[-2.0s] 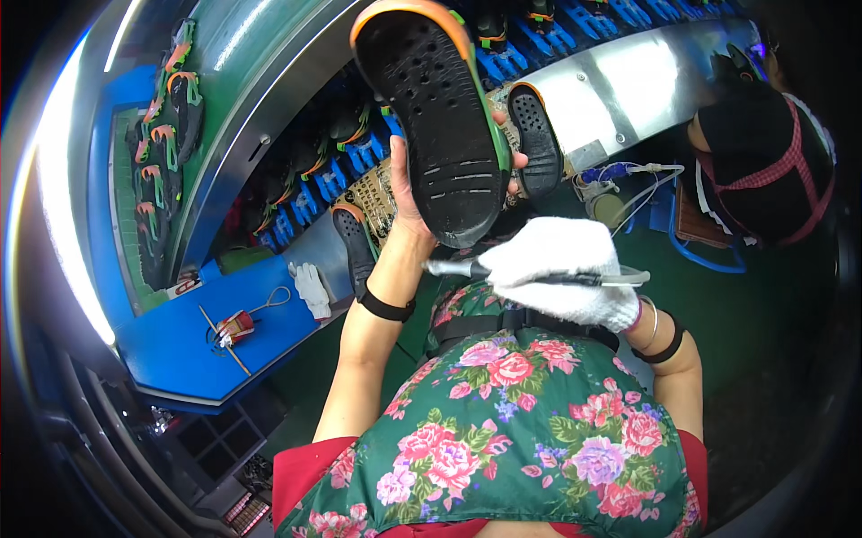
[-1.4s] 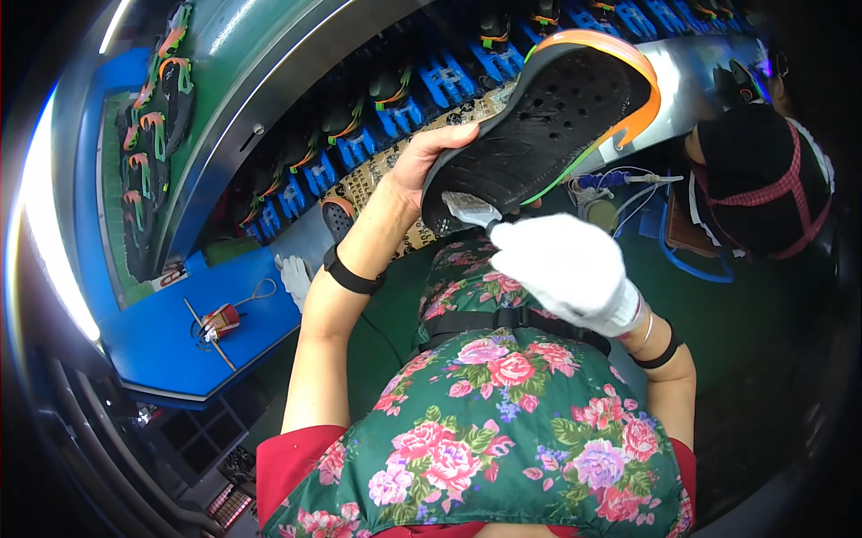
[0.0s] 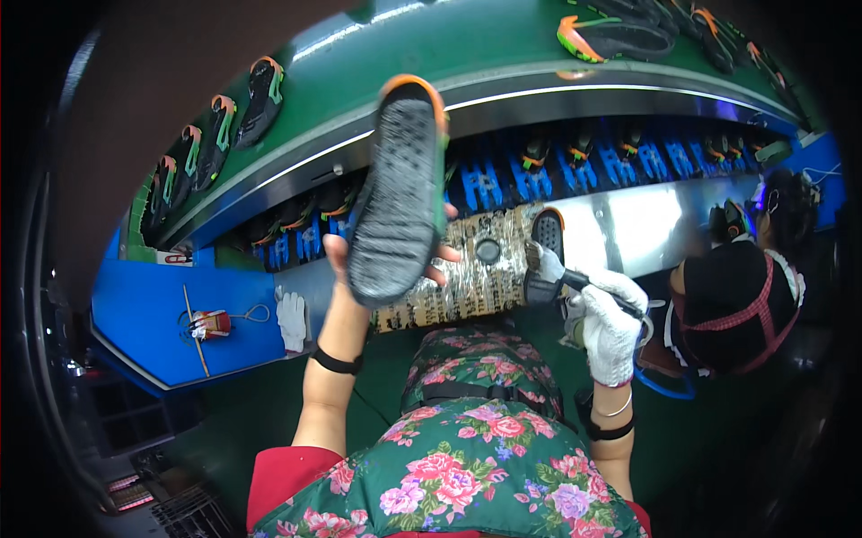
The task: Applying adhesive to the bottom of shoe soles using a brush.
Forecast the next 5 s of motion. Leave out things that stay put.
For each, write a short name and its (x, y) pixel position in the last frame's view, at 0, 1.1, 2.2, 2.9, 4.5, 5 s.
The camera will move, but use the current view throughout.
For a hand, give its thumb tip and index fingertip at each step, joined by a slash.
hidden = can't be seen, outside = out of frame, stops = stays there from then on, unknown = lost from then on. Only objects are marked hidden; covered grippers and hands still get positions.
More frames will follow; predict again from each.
glue brush with feed tube: (572, 278) (546, 308) (568, 254) (561, 234) (532, 231) (507, 258)
black sole with orange-green trim: (400, 195) (338, 72) stops
black sole with orange-green trim: (617, 39) (631, 39) (499, 227) (553, 268) (520, 257) (511, 243)
left hand: (311, 237)/(428, 183) (538, 56)/(532, 40) (469, 205)/(494, 213) (477, 220)/(532, 226) (454, 241)/(523, 236) (455, 249)/(520, 243)
right hand: (586, 297)/(591, 278) (542, 307)/(543, 295) (579, 270)/(577, 242) (566, 256)/(565, 230) (544, 291)/(543, 265) (521, 308)/(515, 282)

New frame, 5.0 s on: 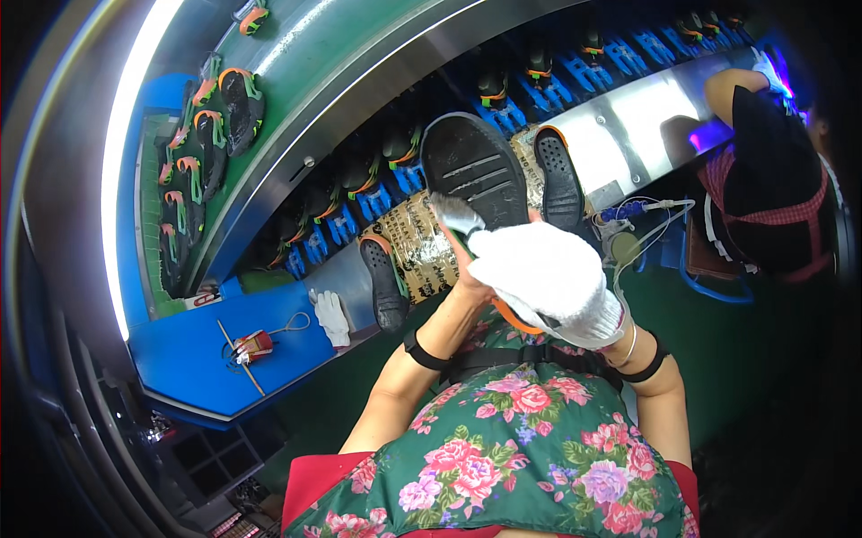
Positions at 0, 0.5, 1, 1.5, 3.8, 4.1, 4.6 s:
glue brush with feed tube: (477, 235) (493, 234) (493, 266) (512, 263) (550, 276) (566, 259) (553, 265)
black sole with orange-green trim: (485, 208) (468, 215) (455, 195) (446, 188) (491, 150) (492, 155) (548, 172)
left hand: (443, 223)/(504, 198) (397, 213)/(504, 204) (386, 208)/(493, 189) (375, 207)/(487, 188) (399, 174)/(532, 155) (393, 172)/(534, 157) (441, 128)/(567, 143)
right hand: (512, 284)/(490, 262) (520, 272)/(506, 255) (515, 304)/(498, 294) (534, 298)/(527, 285) (567, 313)/(567, 305) (578, 295)/(582, 283) (566, 299)/(562, 288)

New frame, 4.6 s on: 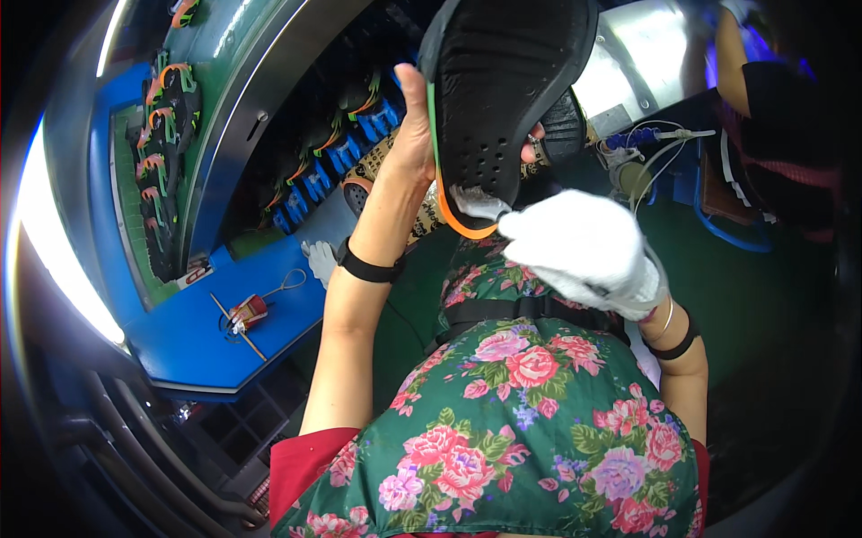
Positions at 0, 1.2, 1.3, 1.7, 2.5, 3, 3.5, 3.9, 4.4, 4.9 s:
glue brush with feed tube: (509, 218) (549, 170) (544, 175) (540, 140) (514, 108) (512, 137) (508, 150) (507, 193) (530, 179) (531, 194)
black sole with orange-green trim: (496, 101) (513, 131) (514, 135) (497, 118) (522, 123) (479, 100) (453, 76) (444, 77) (455, 68) (522, 80)
left hand: (349, 72)/(520, 62) (511, 152)/(537, 150) (470, 140)/(515, 133) (437, 136)/(518, 118) (471, 139)/(543, 132) (433, 112)/(531, 85) (401, 93)/(509, 50) (389, 92)/(488, 38) (389, 87)/(505, 46) (441, 70)/(537, 70)
right hand: (530, 260)/(518, 249) (571, 188)/(565, 177) (566, 194)/(561, 184) (564, 178)/(565, 163) (548, 196)/(527, 156) (552, 182)/(541, 160) (531, 210)/(520, 197) (542, 238)/(531, 227) (557, 235)/(541, 218) (553, 258)/(533, 237)

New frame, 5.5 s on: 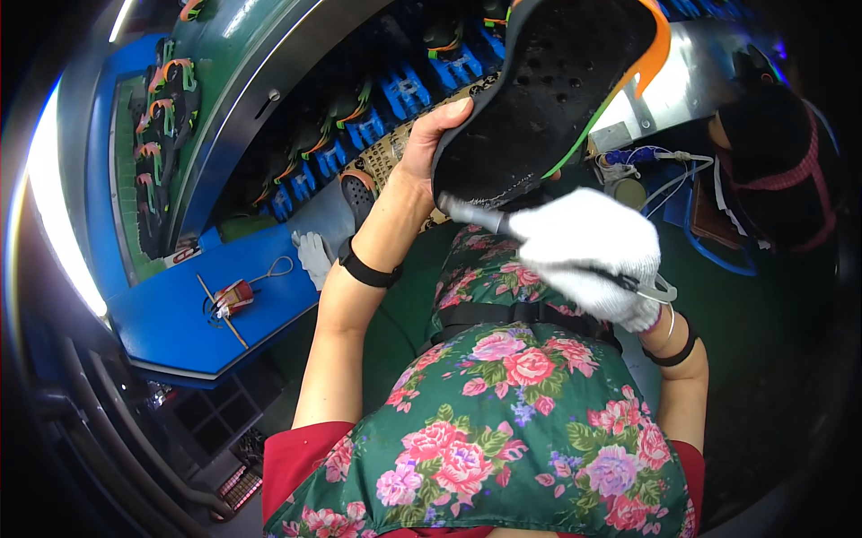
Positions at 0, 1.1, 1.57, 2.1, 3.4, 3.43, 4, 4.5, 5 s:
glue brush with feed tube: (505, 223) (531, 222) (597, 177) (547, 172) (631, 164) (634, 164) (530, 153) (519, 117) (493, 148)
black sole with orange-green trim: (541, 105) (471, 99) (291, 98) (216, 57) (200, 50) stops
black sole with orange-green trim: hidden hidden hidden hidden (307, 51) (316, 81) (505, 209) (495, 160) (508, 158)
left hand: (461, 97)/(520, 97) (417, 109)/(494, 102) (260, 155)/(324, 92) (191, 99)/(234, 48) (205, 100)/(196, 83) (198, 114)/(193, 92) (431, 158)/(514, 162) (418, 146)/(511, 123) (437, 155)/(535, 138)
right hand: (535, 265)/(523, 253) (564, 234)/(567, 218) (614, 189)/(611, 171) (562, 173)/(557, 156) (643, 183)/(643, 162) (649, 181)/(650, 160) (558, 169)/(549, 135) (550, 155)/(544, 131) (543, 198)/(526, 165)

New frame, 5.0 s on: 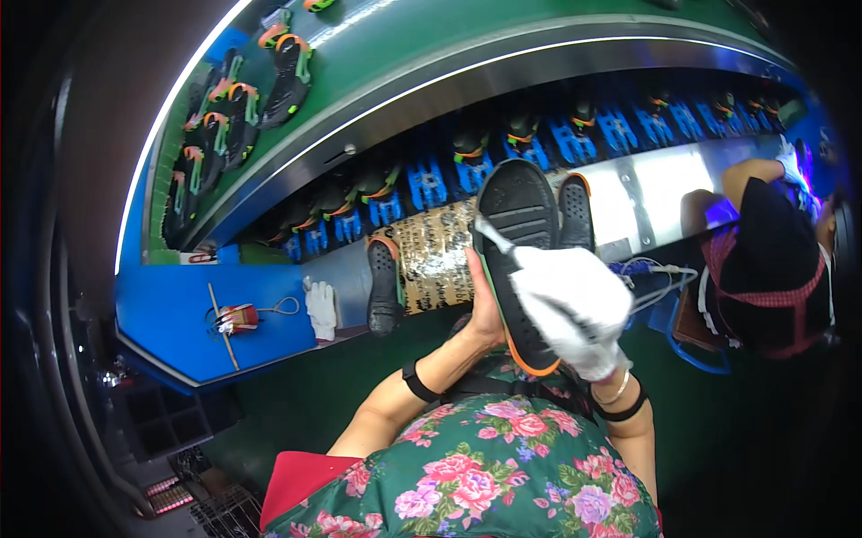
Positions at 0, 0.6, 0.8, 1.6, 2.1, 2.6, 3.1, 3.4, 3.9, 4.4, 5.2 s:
glue brush with feed tube: (513, 253) (508, 247) (518, 251) (514, 294) (528, 291) (522, 301) (532, 304) (532, 307) (555, 295) (546, 305) (560, 306)
black sole with orange-green trim: (523, 262) (519, 262) (507, 262) (527, 244) (524, 227) (531, 210) (540, 204) (541, 203) (544, 203) (579, 227) (545, 244)
left hand: (463, 249)/(542, 248) (446, 251)/(521, 249) (439, 252)/(508, 245) (437, 222)/(529, 231) (411, 216)/(518, 213) (395, 223)/(505, 198) (385, 224)/(504, 203) (389, 225)/(512, 211) (413, 212)/(527, 203) (428, 200)/(548, 199) (509, 199)/(561, 232)
right hand: (542, 295)/(535, 269) (526, 305)/(516, 285) (533, 303)/(527, 281) (529, 330)/(519, 315) (538, 336)/(532, 319) (539, 331)/(541, 321) (545, 332)/(548, 323) (544, 337)/(544, 321) (557, 315)/(561, 307) (555, 341)/(553, 328) (573, 314)/(573, 304)

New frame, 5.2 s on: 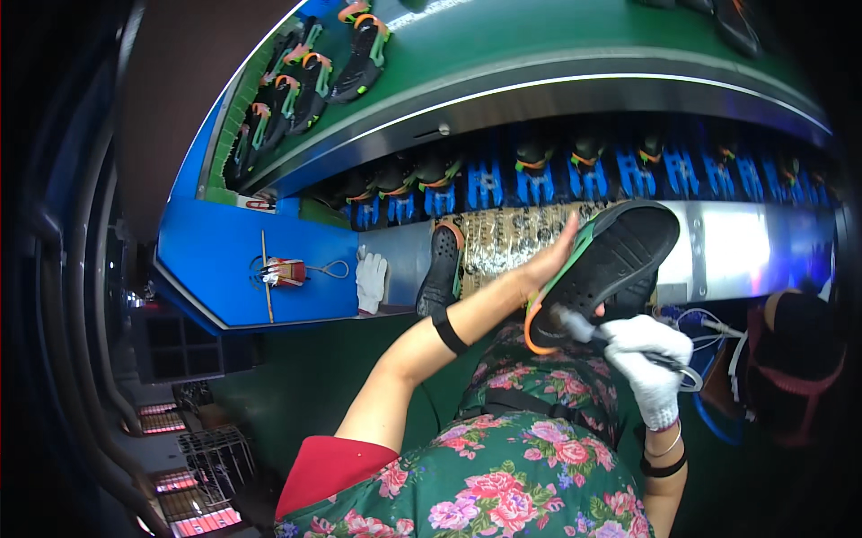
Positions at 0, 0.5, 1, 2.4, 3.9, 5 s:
glue brush with feed tube: (601, 339) (636, 312) (640, 295) (644, 270) (608, 338) (673, 282)
black sole with orange-green trim: (602, 273) (610, 275) (607, 266) (606, 245) (635, 245) (635, 267)
left hand: (576, 217)/(619, 263) (598, 284)/(616, 290) (562, 257)/(624, 272) (569, 230)/(640, 243) (590, 217)/(655, 250) (610, 233)/(648, 270)
right hand: (611, 349)/(614, 341) (643, 329)/(642, 320) (642, 324)/(647, 319) (639, 323)/(640, 305) (612, 374)/(617, 363) (682, 310)/(686, 298)

